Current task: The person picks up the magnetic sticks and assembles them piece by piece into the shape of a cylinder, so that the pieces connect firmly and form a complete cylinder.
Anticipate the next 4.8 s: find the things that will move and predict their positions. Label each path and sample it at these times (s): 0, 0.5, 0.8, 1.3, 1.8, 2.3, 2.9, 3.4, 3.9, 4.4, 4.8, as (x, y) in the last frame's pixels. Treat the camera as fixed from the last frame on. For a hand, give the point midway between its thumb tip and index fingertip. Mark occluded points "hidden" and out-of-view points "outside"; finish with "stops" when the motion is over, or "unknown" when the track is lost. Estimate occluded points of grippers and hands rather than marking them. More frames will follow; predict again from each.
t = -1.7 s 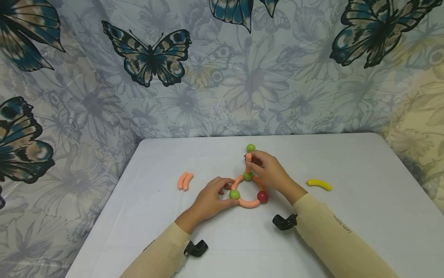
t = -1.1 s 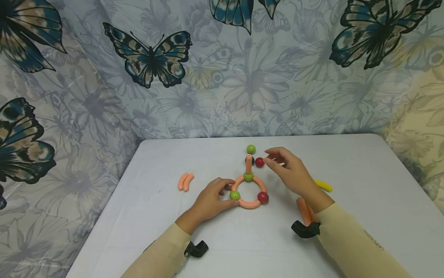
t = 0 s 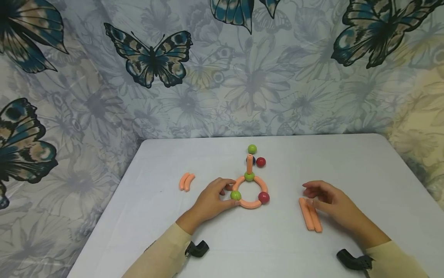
straight peach magnetic stick: (315, 217) (315, 216) (315, 216) (315, 215) (313, 204) (318, 198) (312, 195) (293, 189) (270, 184) (250, 181) (237, 181)
right hand: (313, 193) (311, 202) (311, 204) (313, 202) (315, 199) (318, 189) (313, 187) (295, 181) (273, 176) (256, 177) (243, 177)

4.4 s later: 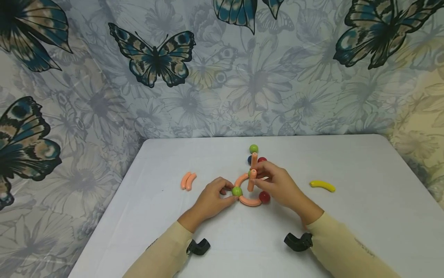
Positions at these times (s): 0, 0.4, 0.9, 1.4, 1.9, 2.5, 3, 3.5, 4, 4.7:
straight peach magnetic stick: (252, 181) (239, 181) stops
right hand: (258, 177) (245, 177) (241, 178) (240, 178) (243, 178) (279, 173) (305, 189) (302, 199) (306, 196) (305, 197)

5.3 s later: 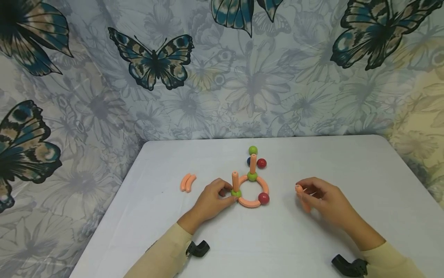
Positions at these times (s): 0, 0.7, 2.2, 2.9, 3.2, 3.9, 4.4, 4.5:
straight peach magnetic stick: (303, 198) (280, 180) (264, 187) stops
right hand: (304, 191) (286, 175) (269, 195) (269, 197) (269, 198) stops

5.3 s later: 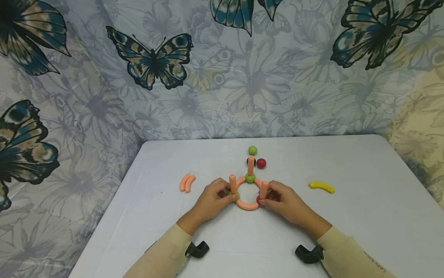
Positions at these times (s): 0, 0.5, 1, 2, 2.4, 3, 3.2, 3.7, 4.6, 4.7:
red magnetic ball: (262, 164) (262, 164) (262, 164) (262, 164) (262, 164) (261, 163) (262, 163) (264, 159) (252, 154) (252, 154)
right hand: (267, 200) (267, 200) (268, 199) (279, 162) (270, 156) (265, 161) (266, 163) (268, 158) (258, 154) (257, 154)

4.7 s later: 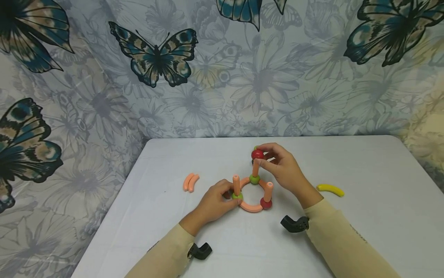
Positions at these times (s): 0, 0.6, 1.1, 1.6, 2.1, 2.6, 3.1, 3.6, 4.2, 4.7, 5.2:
blue magnetic ball: (253, 162) (253, 162) (253, 162) (261, 163) (265, 164) (270, 161) (282, 148) (272, 158) (245, 173) (240, 174) (237, 174)
right hand: (263, 155) (264, 153) (273, 147) (265, 158) (265, 165) (273, 159) (286, 146) (276, 158) (249, 175) (244, 176) (242, 175)

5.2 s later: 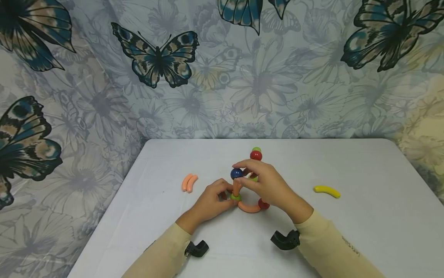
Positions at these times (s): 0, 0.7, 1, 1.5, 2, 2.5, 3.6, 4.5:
green magnetic ball: (257, 149) (257, 149) (257, 149) (257, 149) (257, 149) (257, 149) (257, 150) (273, 160)
right hand: (241, 175) (241, 176) (242, 172) (266, 152) (286, 138) (283, 142) (261, 153) (276, 160)

